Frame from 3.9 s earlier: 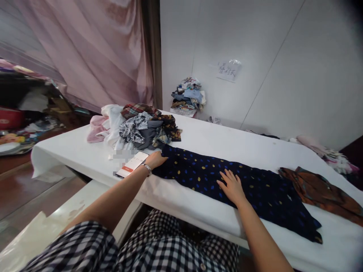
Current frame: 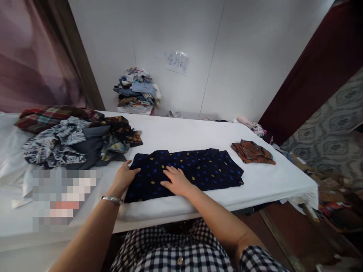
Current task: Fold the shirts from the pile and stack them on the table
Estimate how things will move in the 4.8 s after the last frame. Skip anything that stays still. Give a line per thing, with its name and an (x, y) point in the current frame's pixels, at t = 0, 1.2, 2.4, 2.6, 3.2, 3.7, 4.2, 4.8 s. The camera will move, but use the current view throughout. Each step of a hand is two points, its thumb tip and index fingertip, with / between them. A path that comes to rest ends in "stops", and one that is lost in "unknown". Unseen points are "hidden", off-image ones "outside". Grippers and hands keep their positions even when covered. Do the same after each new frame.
navy polka-dot shirt: hidden (204, 170) (200, 169) (188, 170) (185, 170) (183, 171) (185, 170) (187, 170)
right hand: (161, 182)/(161, 169) (208, 163)/(206, 162) (233, 172)/(236, 165) (226, 177)/(227, 169) (206, 153)/(203, 149) (200, 158)/(200, 151) (201, 163)/(200, 157) (209, 184)/(208, 176)

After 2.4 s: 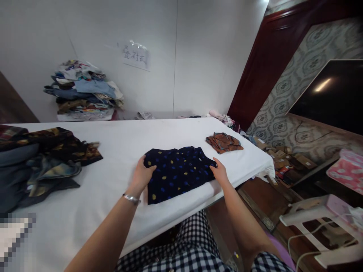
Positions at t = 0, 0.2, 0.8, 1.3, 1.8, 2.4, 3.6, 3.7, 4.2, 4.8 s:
navy polka-dot shirt: (178, 172) (164, 177) (160, 178) (159, 179) (160, 178) (162, 178) (165, 178) (165, 178) (165, 177) (162, 174)
left hand: (154, 165)/(143, 156) (135, 172)/(122, 164) (131, 175)/(121, 167) (132, 175)/(122, 166) (132, 175)/(123, 166) (131, 174)/(122, 169) (157, 161)/(153, 152) (161, 160)/(158, 149) (166, 160)/(164, 156) (166, 155)/(163, 152)
right hand: (210, 166)/(212, 158) (205, 173)/(205, 164) (182, 154)/(179, 150) (177, 160)/(176, 153) (178, 165)/(177, 158) (188, 186)/(186, 177) (182, 198)/(182, 192) (184, 198)/(184, 194) (171, 185)/(171, 190) (165, 183)/(173, 186)

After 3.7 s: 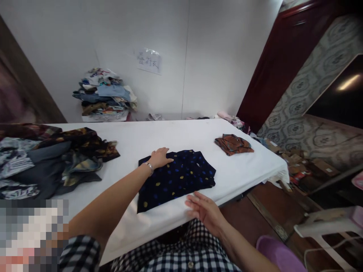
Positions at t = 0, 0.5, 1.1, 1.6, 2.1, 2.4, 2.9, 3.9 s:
navy polka-dot shirt: (176, 176) (176, 176) (174, 173) (174, 135) (171, 182) stops
left hand: (172, 159)/(169, 149) (177, 159)/(174, 155) (177, 154)/(174, 152) (157, 133)/(157, 128) (151, 195)/(150, 186) (153, 170)/(152, 178) (150, 174)/(151, 180) (162, 175)/(159, 167)
right hand: (194, 196)/(193, 193) (182, 183)/(181, 188) (177, 181)/(184, 185) (195, 144)/(199, 136) (197, 189)/(191, 180) (196, 167)/(199, 162) (191, 171)/(194, 161) (176, 176)/(176, 166)

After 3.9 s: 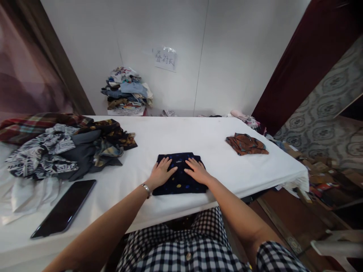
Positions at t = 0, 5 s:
navy polka-dot shirt: (180, 175) (257, 131)
right hand: (186, 169)/(186, 160) (251, 145)/(247, 141)

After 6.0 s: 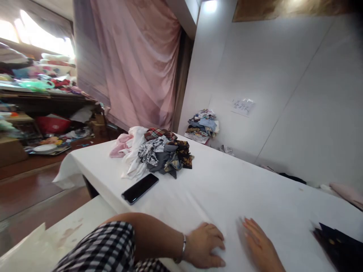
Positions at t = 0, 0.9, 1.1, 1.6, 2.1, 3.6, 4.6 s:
red plaid shirt: (159, 134) (159, 134) (160, 132) (166, 119) (228, 180) (231, 192) (229, 192)
left hand: outside/(230, 257) (154, 136)/(149, 133) (156, 136)/(149, 134) (173, 113)/(174, 114) (217, 196)/(219, 202) (214, 213)/(218, 216) (215, 214)/(218, 216)

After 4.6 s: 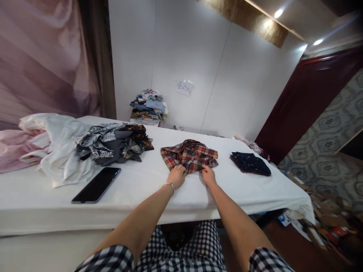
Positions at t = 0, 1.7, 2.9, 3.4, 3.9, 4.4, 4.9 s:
red plaid shirt: (189, 156) (190, 161) (193, 168) (194, 169) (185, 149) (184, 150) (187, 156)
left hand: (184, 173)/(186, 173) (192, 167)/(193, 163) (176, 153)/(169, 155) unknown
right hand: (203, 170)/(200, 167) (207, 170)/(208, 168) (240, 178)/(240, 176) (229, 175)/(231, 169) (226, 149)/(234, 147) (211, 166)/(213, 159) (231, 164)/(234, 163)

